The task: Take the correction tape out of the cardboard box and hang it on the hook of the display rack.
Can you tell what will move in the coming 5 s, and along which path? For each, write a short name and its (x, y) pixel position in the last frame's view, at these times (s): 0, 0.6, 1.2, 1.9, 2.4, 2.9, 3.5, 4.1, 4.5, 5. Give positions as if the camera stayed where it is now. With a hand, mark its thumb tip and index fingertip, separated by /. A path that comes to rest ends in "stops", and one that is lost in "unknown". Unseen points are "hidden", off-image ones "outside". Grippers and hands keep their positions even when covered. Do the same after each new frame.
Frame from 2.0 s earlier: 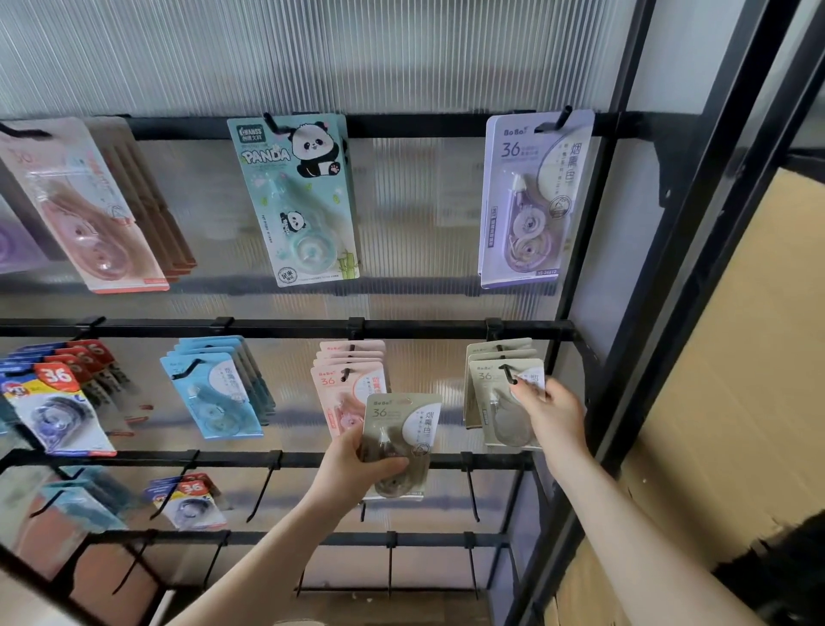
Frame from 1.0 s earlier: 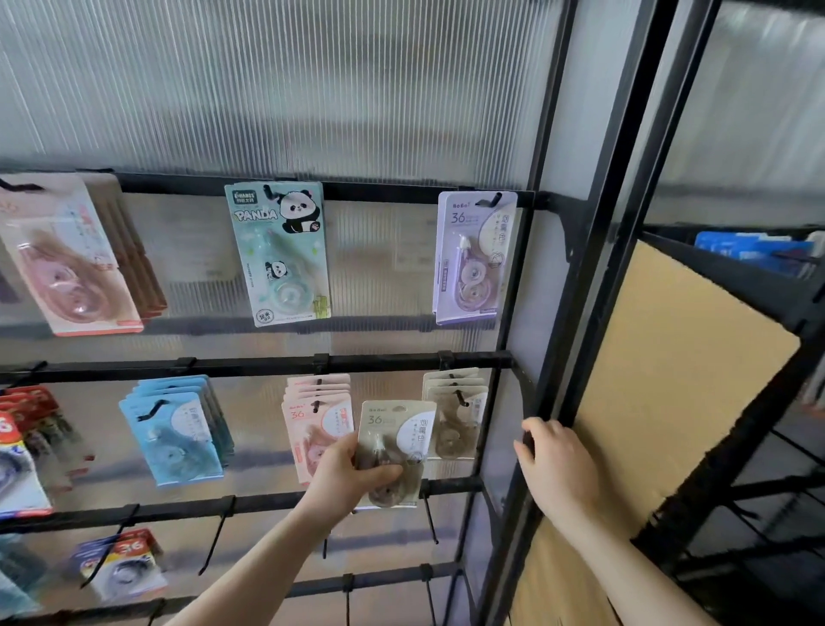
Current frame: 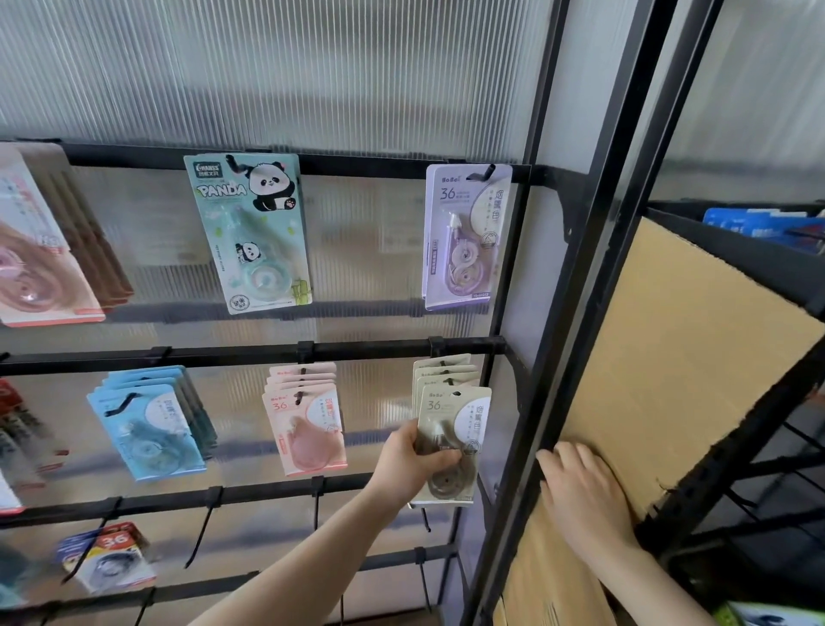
olive-green correction tape pack: (450, 445) (450, 434) (447, 424) (447, 422) (447, 422) (447, 422) hidden hidden hidden hidden
left hand: (456, 453)/(442, 439) (454, 444)/(437, 437) (450, 437)/(439, 419) (380, 464)/(371, 439) (243, 617)/(225, 553) outside outside outside outside outside
right hand: (554, 510)/(547, 476) (550, 507)/(546, 478) (548, 506)/(544, 479) (505, 506)/(508, 477) (393, 545)/(392, 505) (256, 610)/(255, 557) outside/(172, 619) outside outside outside

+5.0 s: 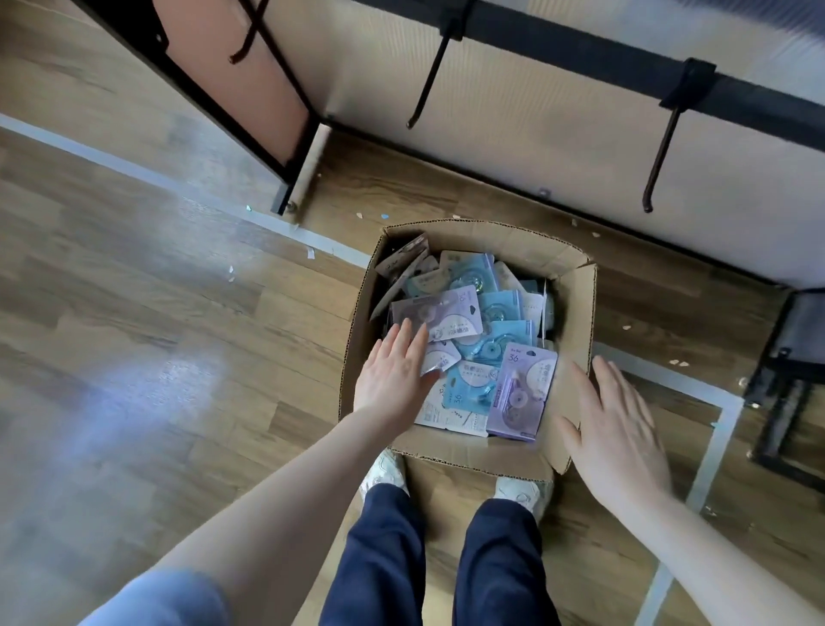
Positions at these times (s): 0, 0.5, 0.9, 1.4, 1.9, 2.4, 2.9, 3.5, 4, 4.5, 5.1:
purple correction tape pack: (438, 315) (438, 315) (447, 315) (435, 330) (418, 352) (410, 368) (424, 376) (429, 378) (422, 385) (414, 362) (356, 240)
purple correction tape pack: (522, 391) (522, 391) (522, 391) (522, 391) (522, 391) (522, 391) (516, 392) (511, 403) (507, 400) (521, 362) (649, 228)
left hand: (440, 360)/(423, 312) (453, 326)/(449, 279) (452, 328)/(440, 278) (444, 344)/(418, 314) (437, 355)/(408, 340) (430, 368)/(400, 357) (443, 378)/(420, 361) (449, 380)/(425, 362) (438, 385)/(414, 374) (429, 366)/(391, 358) (401, 248)/(327, 216)
right hand: (558, 414)/(576, 359) (547, 403)/(562, 362) (543, 398)/(556, 360) (545, 401)/(556, 363) (527, 419)/(538, 374) (510, 392)/(524, 348) (508, 393)/(527, 332) (520, 396)/(514, 382) (501, 400)/(512, 383) (516, 356)/(527, 347) (650, 189)/(704, 166)

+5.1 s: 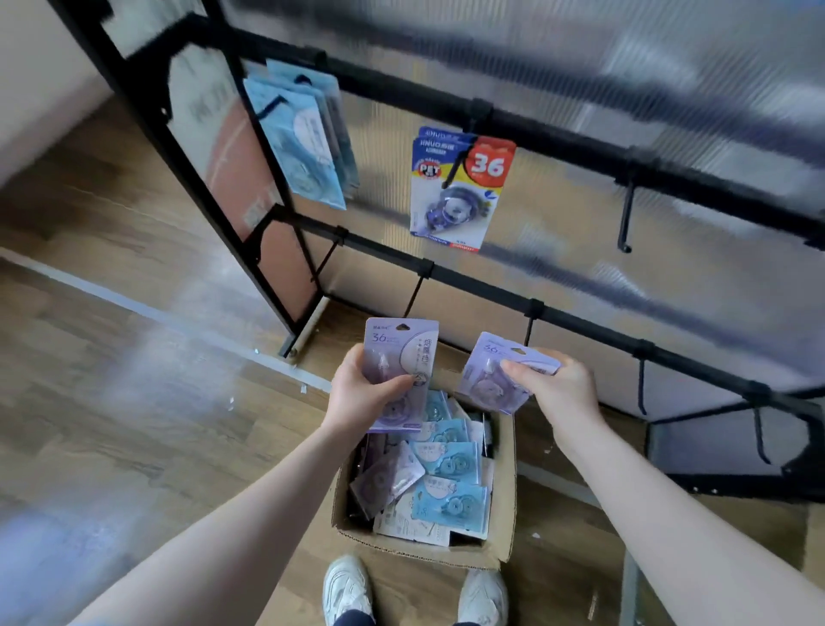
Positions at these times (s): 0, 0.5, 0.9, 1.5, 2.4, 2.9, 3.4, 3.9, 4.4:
purple correction tape pack: (397, 374) (420, 291) (529, 290) (644, 294) (636, 238) (637, 205) stops
purple correction tape pack: (504, 373) (568, 309) (662, 333) (726, 347) (717, 342) (682, 346) (629, 325) (621, 342) (602, 312)
left hand: (413, 378)/(387, 364) (435, 315)/(394, 300) (514, 315)/(466, 302) (601, 316)/(563, 301) (596, 256)/(567, 240) (553, 264)/(523, 226) (472, 295)/(457, 266) (445, 301)/(435, 281) (429, 325)/(422, 302)
right hand: (502, 360)/(515, 354) (576, 286)/(590, 278) (679, 309)/(714, 296) (753, 318)/(785, 313) (744, 313)/(779, 308) (719, 309)/(736, 302) (667, 268)/(676, 267) (649, 297)/(657, 297) (633, 259)/(644, 250)

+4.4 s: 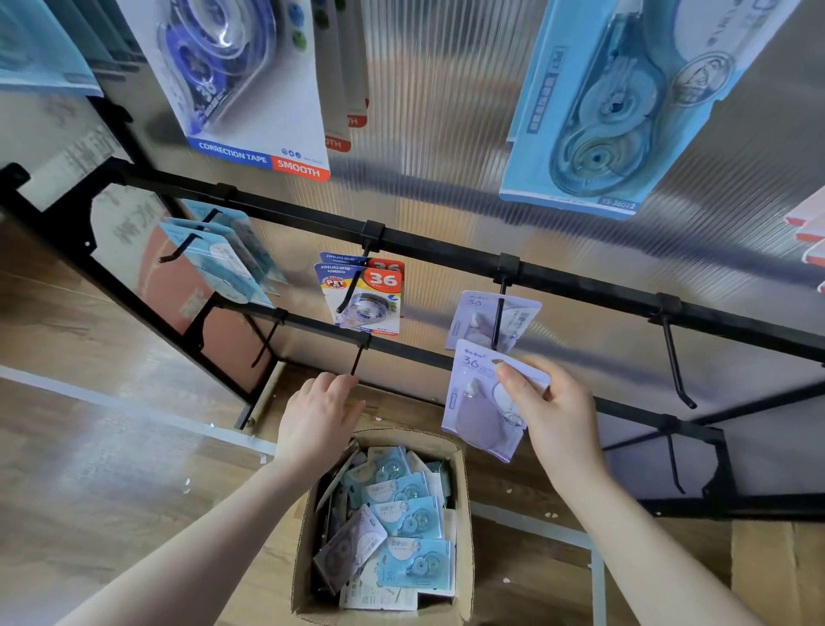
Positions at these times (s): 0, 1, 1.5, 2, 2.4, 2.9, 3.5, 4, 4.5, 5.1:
purple correction tape pack: (491, 400) (481, 343) (495, 337) (483, 332) stops
left hand: (356, 412)/(348, 390) (351, 402)/(342, 380) (357, 414)/(348, 390) (376, 444)/(370, 399) (404, 471)/(385, 435) (408, 483)/(384, 472) (397, 511)/(377, 463) (379, 525)/(360, 484) (374, 544)/(355, 511) (355, 514)/(350, 511)
right hand: (498, 364)/(502, 360) (505, 327)/(498, 324) (526, 333)/(535, 320) (540, 420)/(569, 378) (543, 488)/(571, 436) (494, 515)/(513, 472) (444, 493)/(449, 476) (448, 498)/(451, 470) (449, 503)/(449, 475) (442, 521)/(437, 491)

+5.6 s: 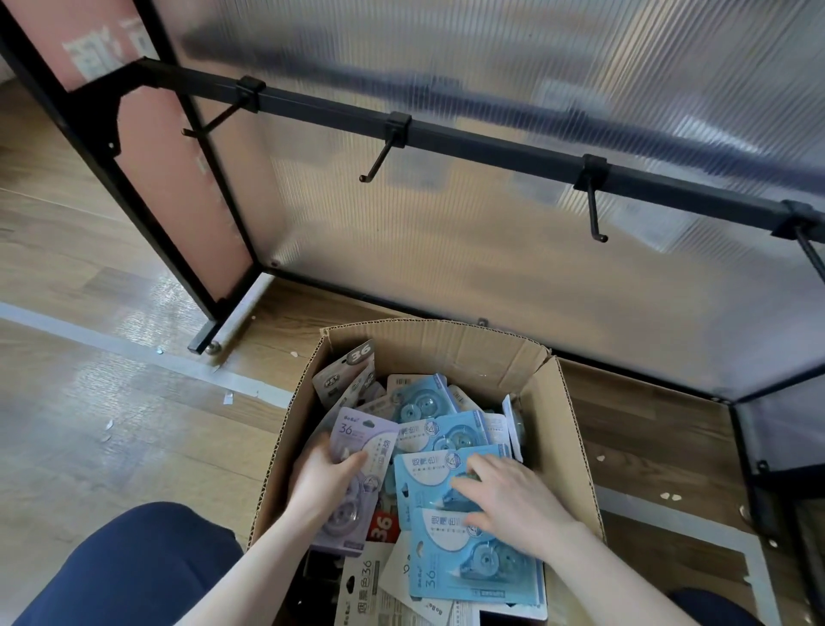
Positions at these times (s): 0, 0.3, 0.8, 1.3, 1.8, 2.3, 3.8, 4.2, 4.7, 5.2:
purple correction tape pack: (352, 480) (352, 480) (355, 481) (357, 481) (365, 465) (377, 368) outside outside outside outside
blue correction tape pack: (474, 558) (473, 557) (470, 554) (478, 568) (479, 557) (510, 372) hidden hidden hidden outside
left hand: (364, 451)/(360, 448) (365, 451)/(359, 450) (368, 452)/(354, 449) (370, 452)/(360, 451) (379, 447)/(363, 444) (389, 345)/(357, 355) unknown
right hand: (457, 513)/(456, 479) (445, 550)/(430, 476) (439, 562)/(429, 504) (444, 561)/(444, 522) (477, 556)/(495, 526) (512, 366)/(517, 352) unknown

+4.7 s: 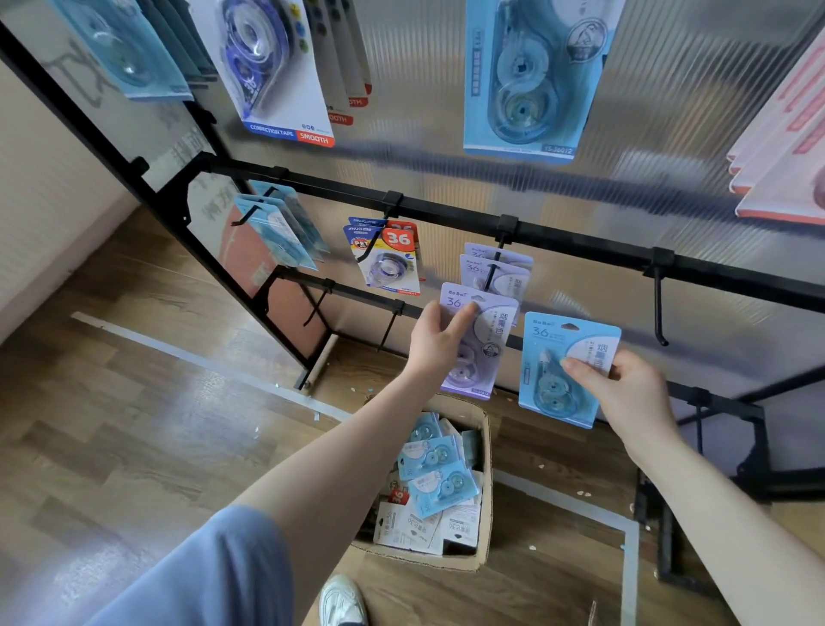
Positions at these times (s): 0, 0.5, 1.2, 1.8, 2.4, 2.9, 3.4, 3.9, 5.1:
purple correction tape pack: (473, 341) (470, 338) (480, 306) (487, 304) stops
blue correction tape pack: (566, 369) (574, 365) (581, 364) (547, 346) (383, 329) (252, 281) (257, 272) (251, 269) (274, 238)
left hand: (473, 301)/(458, 321) (472, 300)/(448, 325) (481, 272)/(469, 288) (403, 310)/(389, 305) (267, 361)/(247, 336) (184, 329)/(176, 318) (197, 332)/(184, 316) (202, 338)/(189, 323) (214, 333)/(202, 313)
right hand: (564, 359)/(573, 349) (573, 356)/(581, 345) (580, 353)/(588, 344) (547, 333)/(553, 318) (376, 316)/(384, 307) (246, 267)/(248, 265) (253, 255)/(254, 254) (250, 248)/(250, 256) (299, 256)/(313, 249)

